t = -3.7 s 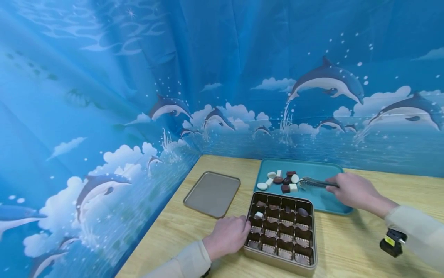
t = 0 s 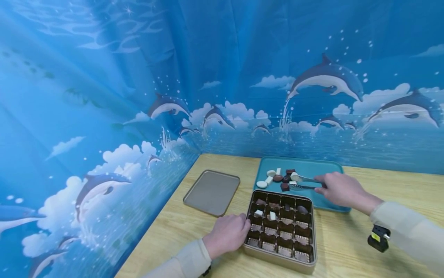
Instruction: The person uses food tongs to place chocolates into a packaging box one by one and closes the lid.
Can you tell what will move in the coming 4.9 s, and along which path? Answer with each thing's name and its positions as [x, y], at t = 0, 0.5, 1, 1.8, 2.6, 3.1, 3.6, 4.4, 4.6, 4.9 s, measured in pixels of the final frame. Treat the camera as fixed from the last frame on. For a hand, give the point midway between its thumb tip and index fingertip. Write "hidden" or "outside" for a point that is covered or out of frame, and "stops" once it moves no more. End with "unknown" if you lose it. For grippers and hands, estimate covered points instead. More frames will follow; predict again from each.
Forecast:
metal food tongs: [307, 183] [307, 185] [308, 184] [312, 182] [310, 199] [311, 207] [315, 192] [311, 179] stops
white square chocolate: [293, 185] [291, 186] [290, 186] [292, 185] [287, 200] [288, 219] stops
right hand: [314, 185] [313, 188] [316, 186] [321, 185] [321, 202] [320, 210] [323, 195] [319, 182] [317, 180] [314, 180]

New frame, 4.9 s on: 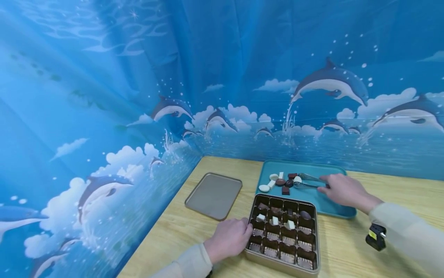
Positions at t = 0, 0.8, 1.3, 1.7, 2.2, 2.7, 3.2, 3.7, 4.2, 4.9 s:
metal food tongs: [312, 181] [314, 183] [319, 185] [325, 190] [329, 213] [329, 220] [329, 221] [325, 208] [315, 186] [305, 182]
white oval chocolate: [298, 180] [300, 182] [304, 183] [307, 187] [306, 210] [307, 216] [306, 228] stops
right hand: [318, 185] [321, 187] [329, 189] [336, 195] [341, 219] [343, 226] [342, 227] [334, 212] [323, 190] [312, 183]

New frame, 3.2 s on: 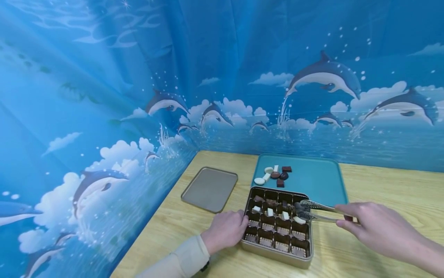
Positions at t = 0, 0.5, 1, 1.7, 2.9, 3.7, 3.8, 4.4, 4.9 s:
metal food tongs: [322, 212] [318, 199] [309, 179] [299, 175] [301, 176] [304, 181] [304, 182] [281, 202] [269, 213]
dark round chocolate: [284, 175] [284, 175] [284, 175] [284, 175] [286, 177] [287, 181] [286, 182] [265, 202] [252, 215]
right hand: [334, 217] [327, 203] [317, 182] [306, 176] [309, 178] [315, 184] [314, 185] [294, 203] [280, 212]

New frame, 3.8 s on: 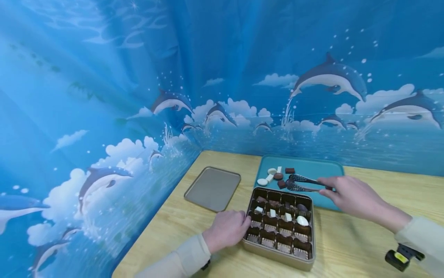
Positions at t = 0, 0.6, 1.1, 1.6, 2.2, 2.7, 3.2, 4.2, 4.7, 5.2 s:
metal food tongs: [307, 184] [284, 203] [271, 214] [279, 197] [302, 172] [302, 168] [302, 168] [302, 172] [299, 181] [290, 201]
dark round chocolate: [289, 183] [268, 203] [255, 216] [254, 223] stops
brown rectangular chocolate: [290, 171] [290, 171] [290, 171] [290, 171] [290, 171] [290, 171] [289, 171] [287, 174] [281, 180] [271, 203]
right hand: [318, 187] [297, 204] [283, 213] [292, 197] [309, 173] [309, 169] [309, 169] [311, 172] [310, 180] [302, 201]

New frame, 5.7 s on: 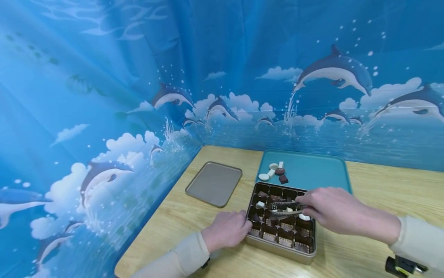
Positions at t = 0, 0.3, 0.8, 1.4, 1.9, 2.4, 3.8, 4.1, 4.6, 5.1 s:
metal food tongs: [287, 209] [287, 203] [297, 175] [292, 171] [292, 170] [291, 169] [297, 173] [301, 182] [303, 207] [305, 215]
brown rectangular chocolate: [271, 212] [271, 223] stops
brown oval chocolate: [280, 171] [280, 171] [280, 171] [280, 171] [280, 171] [280, 169] [282, 172] [284, 181] [286, 209] [287, 218]
right hand: [298, 208] [299, 202] [305, 176] [299, 172] [299, 172] [297, 172] [306, 173] [313, 182] [317, 209] [316, 216]

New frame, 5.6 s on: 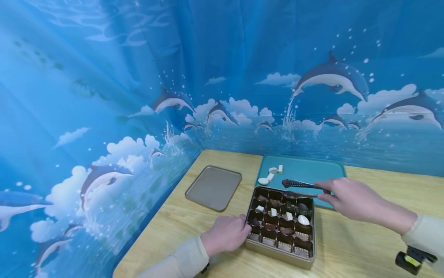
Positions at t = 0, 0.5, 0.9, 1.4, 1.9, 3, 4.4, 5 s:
metal food tongs: [304, 190] [303, 180] [302, 181] [301, 181] [302, 180] [318, 203] [321, 217] [309, 183]
brown square chocolate: [287, 183] [287, 183] [287, 183] [289, 181] [290, 178] [300, 201] [301, 235] [301, 235]
right hand: [315, 191] [311, 181] [306, 183] [307, 185] [309, 183] [332, 209] [330, 224] [317, 188]

